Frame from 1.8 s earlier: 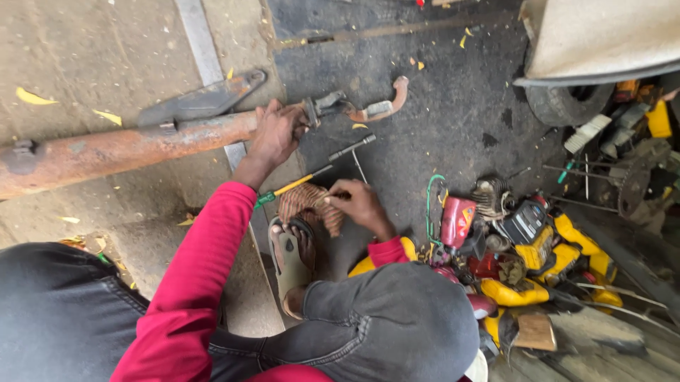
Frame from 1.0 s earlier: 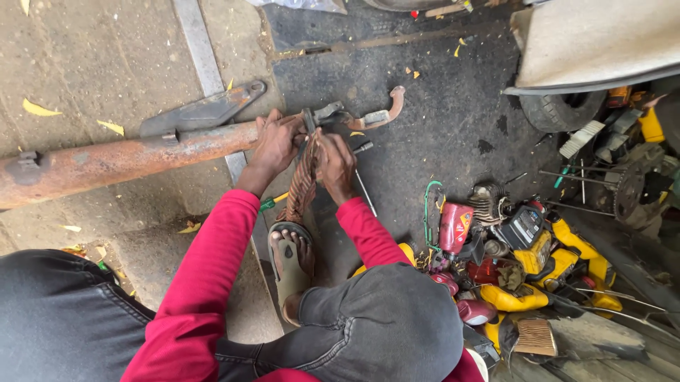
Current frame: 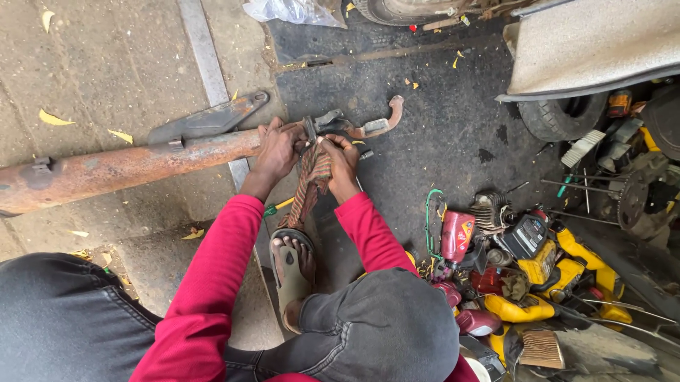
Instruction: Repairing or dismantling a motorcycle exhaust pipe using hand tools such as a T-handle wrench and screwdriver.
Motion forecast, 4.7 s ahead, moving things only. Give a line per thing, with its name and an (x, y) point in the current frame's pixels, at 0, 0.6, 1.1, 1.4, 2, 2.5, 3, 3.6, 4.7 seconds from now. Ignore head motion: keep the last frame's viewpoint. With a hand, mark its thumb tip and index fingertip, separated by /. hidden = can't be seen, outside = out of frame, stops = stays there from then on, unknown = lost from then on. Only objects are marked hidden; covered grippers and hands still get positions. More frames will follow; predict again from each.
rusty motorcycle exhaust pipe: (189, 155) (191, 152) (188, 151) (182, 153) (197, 167) (202, 171) (195, 174) (191, 172) (198, 164)
brown striped rag: (310, 176) (314, 175) (296, 188) (298, 179) (298, 187) (301, 190) (305, 195) (294, 207) (287, 219)
left hand: (297, 145)/(302, 143) (297, 147)/(303, 141) (296, 147)/(301, 135) (298, 143)/(300, 136) (291, 159)/(293, 152) (299, 162)/(299, 155) (301, 165)/(299, 160) (295, 163)/(295, 157) (290, 157)/(298, 148)
right hand: (321, 140)/(327, 136) (334, 152)/(340, 146) (313, 159)/(309, 141) (317, 158)/(322, 147) (309, 155)/(311, 142) (312, 157)/(318, 153) (324, 153)/(324, 147) (304, 175)/(304, 171) (341, 186)/(349, 169)

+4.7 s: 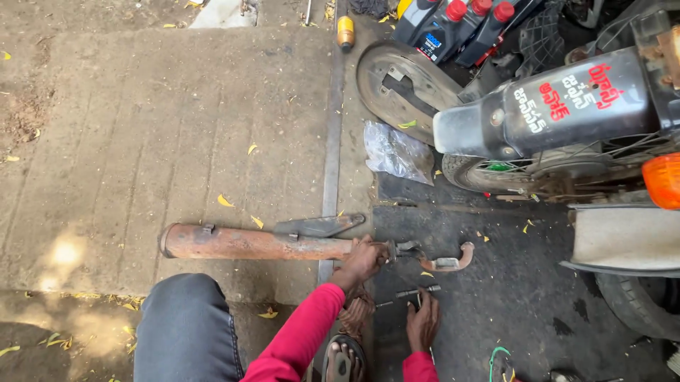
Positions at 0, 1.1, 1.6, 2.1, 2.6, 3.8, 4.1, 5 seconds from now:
T-handle socket wrench: (420, 300) (425, 308) (422, 277) (418, 274) (419, 277) (420, 280) (426, 293) (345, 283)
left hand: (376, 264)/(385, 259) (382, 271)/(385, 268) (383, 271)/(388, 268) (384, 271)/(388, 268) (378, 272)/(385, 269) (381, 270)/(385, 269) (375, 263)/(380, 260) (353, 260)/(359, 258)
right hand: (411, 305)/(423, 291) (434, 294)/(441, 275) (419, 273)/(423, 264) (412, 270)/(416, 265) (413, 272)/(416, 267) (412, 270)/(412, 266) (427, 280)/(429, 275) (398, 278)/(402, 266)

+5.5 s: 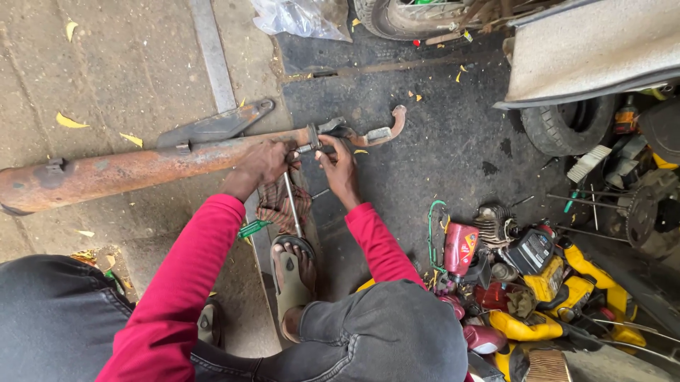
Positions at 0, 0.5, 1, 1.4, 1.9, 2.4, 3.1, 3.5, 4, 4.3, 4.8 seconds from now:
left hand: (294, 159)/(295, 149) (299, 159)/(293, 154) (274, 170)/(277, 155) (275, 172)/(280, 154) (307, 164)/(306, 132) (307, 164)/(308, 132) (308, 163)/(309, 133) (307, 168)/(305, 135) (307, 167)/(309, 147) stops
right hand: (318, 153)/(320, 136) (305, 206)/(296, 203) (303, 207)/(297, 204) (298, 201)/(295, 202) (294, 204)/(296, 204) (294, 204)/(297, 205) (292, 202)/(297, 203) (289, 209)/(291, 208) (295, 201)/(289, 210) (296, 197)/(291, 207) (292, 198)/(286, 204)

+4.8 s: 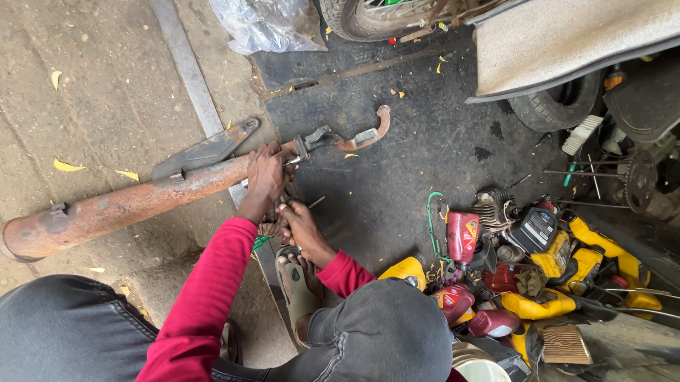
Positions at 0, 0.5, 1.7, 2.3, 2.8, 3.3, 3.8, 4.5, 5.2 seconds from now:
T-handle socket wrench: (280, 191) (280, 197) (277, 190) (276, 186) (283, 182) (286, 182) (287, 180) (286, 176) (283, 174)
left hand: (293, 173)/(294, 157) (289, 172)/(291, 158) (239, 180)/(259, 170) (242, 191)/(255, 165) (248, 178)/(232, 151) (247, 170)/(230, 157) (245, 165)/(231, 149) (242, 167)/(230, 149) (246, 167)/(233, 144)
right hand: (282, 206)/(277, 213) (282, 215)/(277, 218) (280, 203)/(277, 211) (279, 198)/(268, 202) (284, 197)/(277, 200) (283, 201)/(285, 204) (290, 207)/(288, 202) (291, 207)/(288, 200) (285, 200)/(282, 201)

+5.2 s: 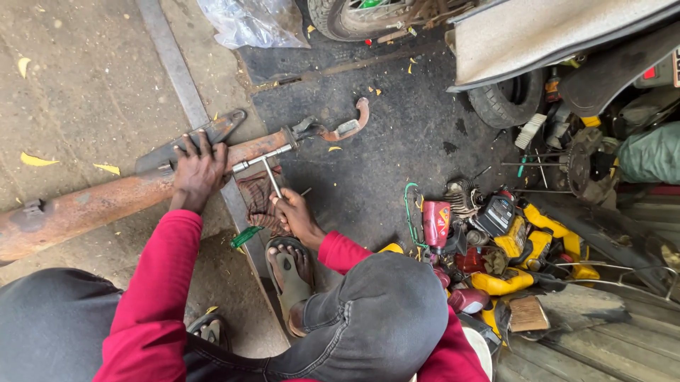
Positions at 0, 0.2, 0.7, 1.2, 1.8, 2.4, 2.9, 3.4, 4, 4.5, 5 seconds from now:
rusty motorcycle exhaust pipe: (174, 180) (174, 178) (175, 179) (184, 177) (209, 175) (190, 166) (181, 170) (178, 173) stops
T-handle socket wrench: (270, 174) (269, 172) (277, 160) (305, 89) (325, 108) (329, 114) (320, 125) (269, 194) (262, 189) stops
left hand: (231, 168)/(217, 145) (230, 166)/(217, 143) (229, 179)/(222, 143) (221, 173)/(223, 149) (209, 148)/(196, 134) (191, 167)/(199, 146) (208, 207)/(212, 202) (227, 213)/(215, 196) (230, 195)/(217, 180) (233, 183)/(228, 170) (230, 182)/(225, 169)
right hand: (274, 199)/(270, 200) (273, 198)/(271, 199) (283, 189)/(281, 194) (304, 115)/(307, 112) (321, 134)/(322, 134) (323, 136)/(324, 134) (315, 151)/(313, 149) (278, 221)/(272, 221) (271, 213)/(263, 215) (266, 209)/(256, 212) (264, 207)/(255, 211)

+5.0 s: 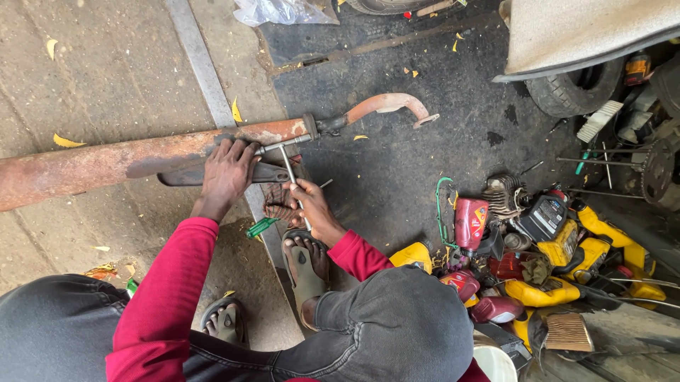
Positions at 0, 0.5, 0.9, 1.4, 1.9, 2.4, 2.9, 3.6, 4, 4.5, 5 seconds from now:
rusty motorcycle exhaust pipe: (203, 146) (199, 149) (200, 144) (200, 144) (202, 143) (199, 144) (197, 141) (207, 134) (214, 135) (204, 145) (198, 146)
T-handle socket wrench: (288, 164) (286, 164) (290, 161) (283, 158) (282, 152) (271, 169) (272, 172) (276, 166) (276, 166) (267, 180) (267, 182)
left hand: (258, 158)/(253, 144) (250, 159)/(257, 142) (277, 163)/(263, 161) (288, 179)/(291, 180) (286, 175)/(289, 170) (271, 190)/(272, 185) (270, 195)/(266, 188) (273, 185)/(279, 182) (272, 177)/(278, 170) (268, 188)/(267, 188) (261, 208)/(262, 206)
right hand: (291, 186)/(283, 189) (291, 186)/(282, 188) (295, 184)/(285, 186) (323, 153)/(321, 148) (318, 133)/(307, 103) (320, 154)/(307, 131) (319, 156)/(308, 133) (322, 157)/(311, 133) (315, 177)/(308, 157) (315, 182)/(308, 163) (312, 186)/(306, 165)

